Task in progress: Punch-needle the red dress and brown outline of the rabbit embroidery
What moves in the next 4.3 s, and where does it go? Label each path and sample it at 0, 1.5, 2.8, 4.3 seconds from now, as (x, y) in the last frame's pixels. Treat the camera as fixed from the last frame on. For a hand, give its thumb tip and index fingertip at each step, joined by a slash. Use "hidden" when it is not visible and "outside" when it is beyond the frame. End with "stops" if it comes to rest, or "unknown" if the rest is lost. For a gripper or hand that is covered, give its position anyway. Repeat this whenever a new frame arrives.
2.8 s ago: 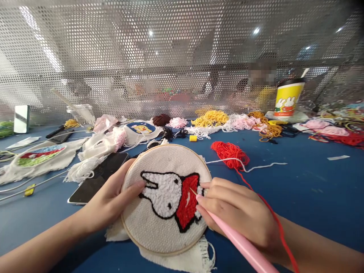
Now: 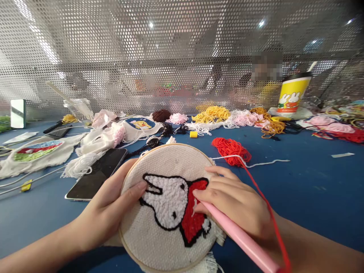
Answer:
pink punch needle: (239, 237) (252, 177) (241, 180) (255, 168)
right hand: (201, 203)/(201, 214) (208, 186)/(207, 187) (206, 192)/(204, 197) (215, 190)/(216, 200)

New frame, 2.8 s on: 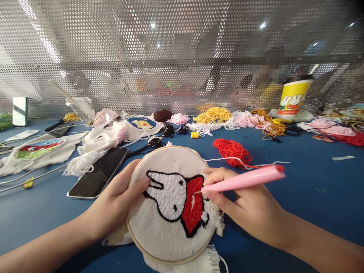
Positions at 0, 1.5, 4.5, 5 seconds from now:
wooden embroidery hoop with rabbit design: (171, 205) (172, 204) hidden (173, 197)
pink punch needle: (243, 180) (258, 169) hidden (228, 207)
left hand: (155, 178)/(158, 163) (155, 180)/(160, 163) (200, 212)/(211, 195) (148, 179)/(138, 189)
right hand: (208, 191)/(206, 197) (217, 190)/(219, 200) unknown

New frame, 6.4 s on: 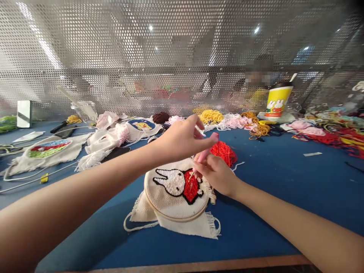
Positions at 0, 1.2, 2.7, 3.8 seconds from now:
wooden embroidery hoop with rabbit design: (177, 188) (177, 188) (173, 176) (172, 177)
pink punch needle: (204, 154) (204, 154) (221, 210) (244, 183)
left hand: (211, 142)/(203, 137) (221, 119)/(227, 108) (146, 177)/(151, 171) (146, 173)/(150, 171)
right hand: (192, 162)/(196, 169) (195, 166)/(196, 171) (199, 183)/(199, 195) (204, 180)/(210, 187)

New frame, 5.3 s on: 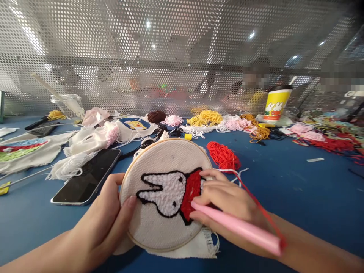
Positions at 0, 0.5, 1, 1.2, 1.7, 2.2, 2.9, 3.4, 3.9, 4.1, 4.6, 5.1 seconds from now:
pink punch needle: (236, 225) (228, 224) (250, 189) (257, 188) (269, 201) (277, 229) (249, 237) (224, 230) (265, 187) (260, 192) (220, 230) (208, 214)
left hand: (133, 193)/(141, 185) (137, 186)/(141, 181) (139, 182)/(142, 179) (140, 182)/(142, 178) (138, 183)/(142, 178) (139, 182)/(141, 179) (133, 192)/(140, 180) (135, 189)/(141, 182) (141, 180)/(144, 177) (142, 180)/(144, 178) (140, 180)/(143, 177) (136, 184)/(139, 179)
right hand: (192, 210)/(198, 212) (188, 213)/(194, 210) (203, 195)/(210, 201) (207, 192)/(215, 199) (212, 196)/(219, 200) (218, 204)/(213, 208) (201, 204)/(197, 210) (190, 211)/(196, 205) (214, 185)/(219, 191) (213, 185)/(217, 192) (195, 201)/(205, 217) (190, 194)/(188, 199)

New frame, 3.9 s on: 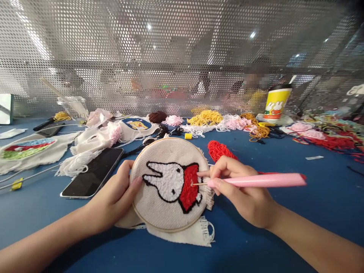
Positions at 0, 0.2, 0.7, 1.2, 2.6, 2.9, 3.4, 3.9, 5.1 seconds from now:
pink punch needle: (256, 180) (251, 185) (216, 221) (205, 208) (225, 220) (221, 223) (214, 223) (234, 185) (240, 203)
right hand: (210, 180)/(215, 186) (209, 180)/(213, 186) (193, 195)/(202, 210) (188, 189)/(187, 195) (194, 193)/(199, 202) (191, 190)/(200, 203) (186, 191)/(192, 194) (194, 181)/(199, 185) (201, 181)/(200, 187)

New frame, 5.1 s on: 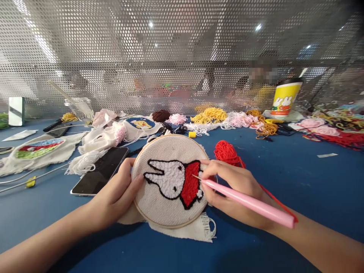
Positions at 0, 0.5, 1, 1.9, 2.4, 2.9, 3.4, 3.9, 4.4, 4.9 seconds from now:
wooden embroidery hoop with rabbit design: (171, 181) (174, 185) (176, 194) (176, 194) (173, 187) (174, 184) (174, 184) (174, 184) (173, 186) (171, 186)
pink punch needle: (247, 202) (220, 164) (219, 163) (217, 162) (241, 173) (263, 201) (271, 213) (275, 201) (224, 221) (237, 177)
red yarn bundle: (228, 153) (228, 153) (237, 157) (227, 154) stops
left hand: (145, 174)/(147, 168) (149, 174)/(140, 183) (244, 163)/(222, 144) (201, 171)/(198, 150) (149, 167)/(144, 176) (146, 167)/(144, 172) (143, 170)/(142, 171) (143, 169)/(143, 172) (139, 174)/(142, 174) (144, 168)/(142, 173)
right hand: (207, 180)/(206, 185) (195, 171)/(201, 175) unknown

